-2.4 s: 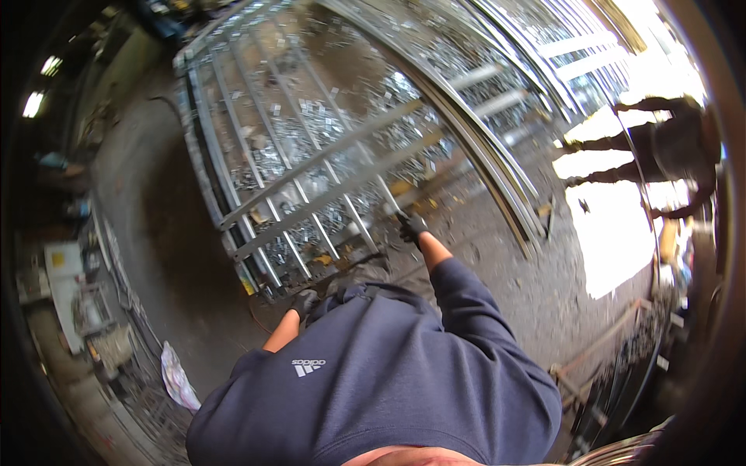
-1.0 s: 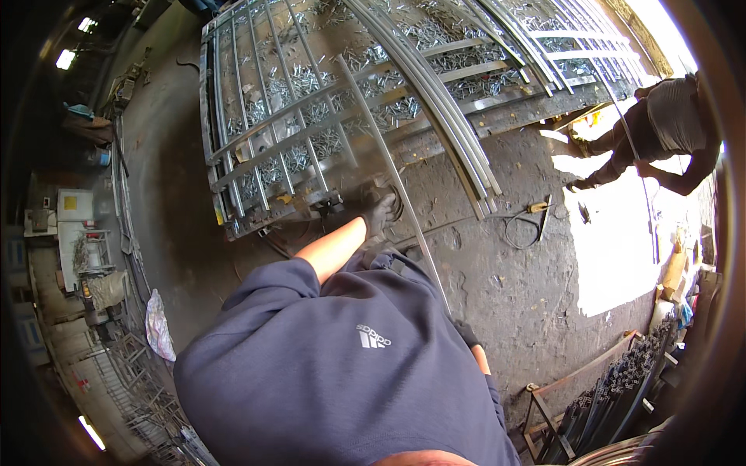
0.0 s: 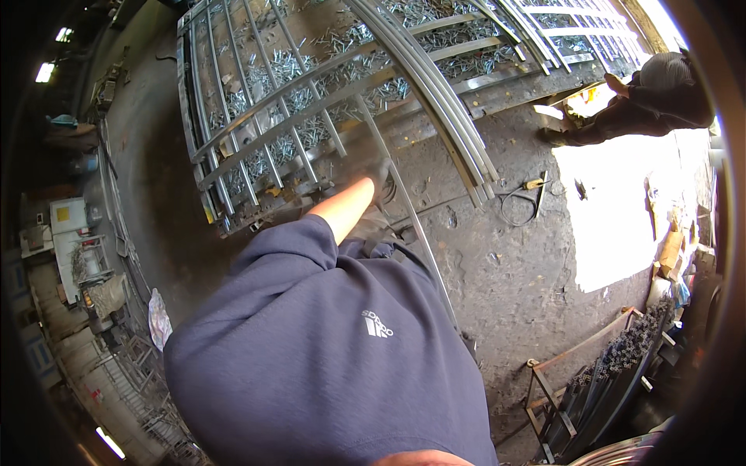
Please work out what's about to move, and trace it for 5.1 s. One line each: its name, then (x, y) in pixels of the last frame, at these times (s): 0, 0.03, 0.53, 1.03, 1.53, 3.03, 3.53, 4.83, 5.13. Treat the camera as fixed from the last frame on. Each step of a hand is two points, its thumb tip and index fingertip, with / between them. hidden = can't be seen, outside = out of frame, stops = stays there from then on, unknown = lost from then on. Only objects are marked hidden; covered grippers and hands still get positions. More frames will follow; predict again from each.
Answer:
silver square metal tube: (402, 192) (402, 192) (395, 170) (387, 157) (337, 60) (338, 57) (335, 53) (330, 41) (325, 46)
left hand: (386, 161)/(387, 168) (386, 164)/(388, 171) (332, 201)/(331, 205) (301, 230)/(300, 227) (298, 214)/(297, 220) (291, 226)/(291, 227) (289, 223)/(287, 223) (290, 212)/(291, 218) (322, 178)/(325, 181)
right hand: (456, 335)/(454, 342) (458, 330)/(455, 335) (451, 304)/(448, 308) (447, 300)/(444, 302) (387, 158)/(389, 150) (395, 175)/(394, 184) (396, 174)/(396, 184) (374, 152)/(377, 149) (430, 141)/(447, 120)

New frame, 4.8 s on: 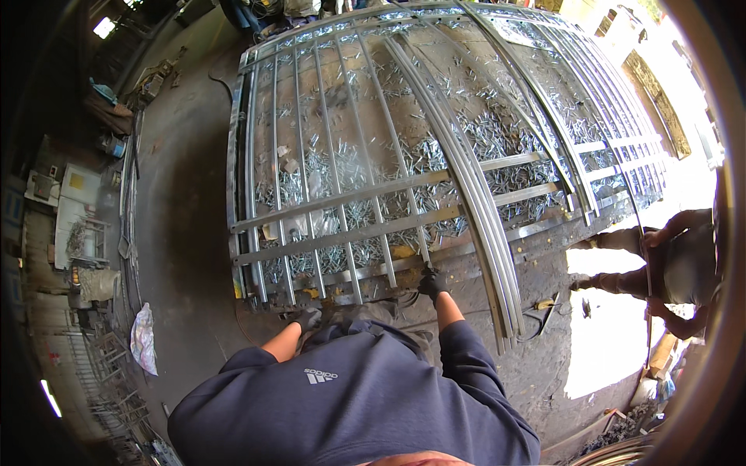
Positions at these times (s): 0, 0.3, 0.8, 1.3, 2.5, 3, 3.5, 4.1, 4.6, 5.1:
silver square metal tube: hidden hidden hidden hidden (447, 198) (463, 287) (458, 306) (458, 312) (458, 288) (439, 214)
bundle of silver metal tubes: (463, 169) (463, 169) (446, 166) (490, 179) stops
left hand: (323, 312)/(322, 318) (365, 294)/(366, 296) (474, 243)/(469, 242) (523, 244)/(512, 240) (473, 252)/(474, 255) (477, 314)/(477, 317) (464, 276)/(464, 282) (456, 271)/(457, 272) (391, 311)/(388, 312) (360, 311)/(359, 314)
right hand: (417, 278)/(420, 274) (476, 291)/(497, 275) (467, 319)/(493, 298) (525, 314)/(542, 293) (486, 349)/(490, 345) (472, 429)/(471, 431) (470, 436)/(468, 436) (468, 441)/(466, 440) (473, 402)/(469, 406) (463, 341)/(463, 332)

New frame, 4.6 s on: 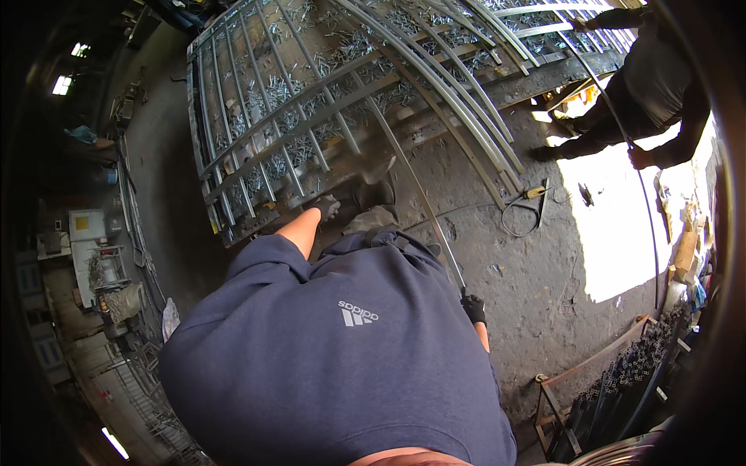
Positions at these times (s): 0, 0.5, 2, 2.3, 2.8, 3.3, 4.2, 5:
silver square metal tube: (410, 172) (377, 110) (353, 72) (354, 70) (344, 54) (338, 59) stops
brownish square metal tube: (437, 111) (437, 111) (437, 111) (437, 111) (437, 111) (437, 111) (432, 167) (461, 232)
left hand: (342, 204)/(341, 207) (312, 210)/(314, 214) (300, 212)/(294, 216) (294, 209)/(295, 211) (293, 199)/(296, 203) (308, 203)/(314, 214) (426, 169)/(435, 178) (437, 154)/(443, 158)
right hand: (463, 298)/(460, 303) (428, 224)/(424, 214) (414, 182)/(410, 188) (410, 186)/(410, 188) (393, 157)/(396, 159) (449, 142)/(454, 130) (496, 322)/(498, 328) (493, 317)/(491, 321)

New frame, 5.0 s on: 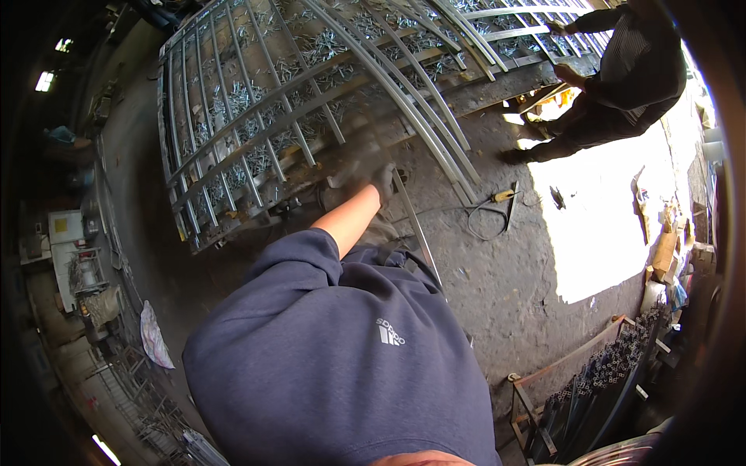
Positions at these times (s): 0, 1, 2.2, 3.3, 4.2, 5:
brownish square metal tube: (422, 239) (393, 157) (332, 49) (336, 56) (331, 51) (335, 73)
bundle of silver metal tubes: (402, 99) (402, 99) (402, 99) (402, 99) (402, 99) (378, 78)
left hand: (393, 162)/(400, 166) (315, 188)/(314, 195) (303, 157)/(308, 163) (292, 168)/(297, 173) (297, 167)/(302, 174) (383, 86)/(392, 92)
right hand: (451, 326)/(450, 329) (440, 263)/(436, 267) (385, 140)/(383, 148) (388, 145)/(386, 164) (372, 139)/(374, 143) (435, 179)/(456, 160)

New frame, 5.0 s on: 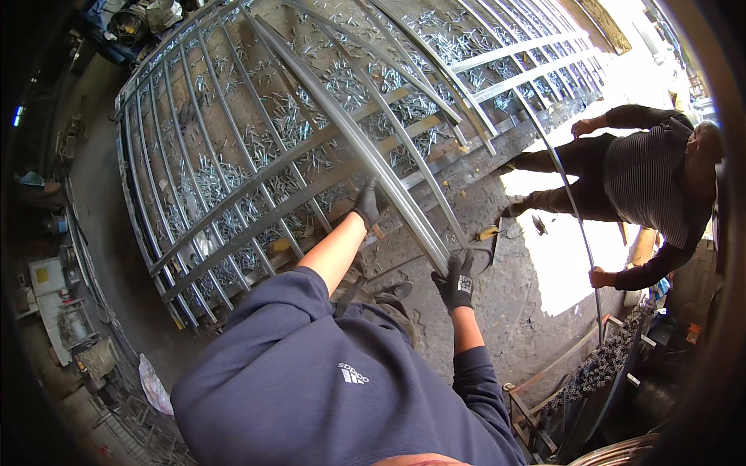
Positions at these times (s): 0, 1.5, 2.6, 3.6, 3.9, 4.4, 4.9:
silver square metal tube: (392, 119) (392, 119) (423, 228) (429, 271) (429, 276) (429, 276) (437, 274)
bundle of silver metal tubes: (361, 142) (283, 135) (265, 147) stops
left hand: (376, 172)/(385, 177) (299, 159)/(291, 157) (424, 227)/(427, 228) (416, 226)/(413, 228) (422, 231)/(416, 233) (406, 221)/(411, 227) (416, 225)/(420, 228)
right hand: (435, 277)/(456, 255) (390, 229)/(402, 211) (485, 357)/(483, 376) (474, 379)/(471, 392) (471, 386)/(469, 391) (474, 389)/(470, 393) (481, 377)/(478, 382)

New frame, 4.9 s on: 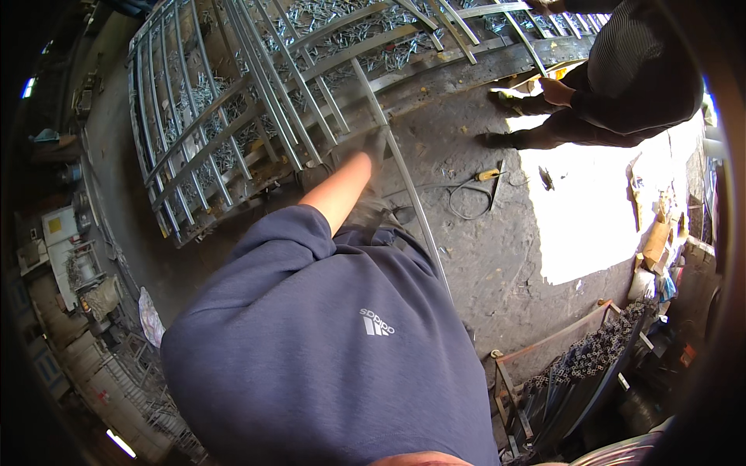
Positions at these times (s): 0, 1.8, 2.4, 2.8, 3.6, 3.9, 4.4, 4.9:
silver square metal tube: (408, 181) (335, 31) (340, 38) (338, 34) (334, 28) stops
left hand: (388, 126)/(394, 131) (298, 129)/(305, 134) (282, 125)/(288, 126) (273, 126)/(280, 126) (292, 111)/(299, 111) (303, 110)/(309, 110) (278, 137)/(284, 136) (273, 134)/(280, 129)
right hand: (454, 319)/(451, 325) (386, 136)/(392, 133) (403, 169)/(402, 170) (411, 157)/(401, 161) (399, 151)/(396, 158) (398, 150)/(394, 157) (400, 143)/(395, 153) (384, 113)/(387, 112)

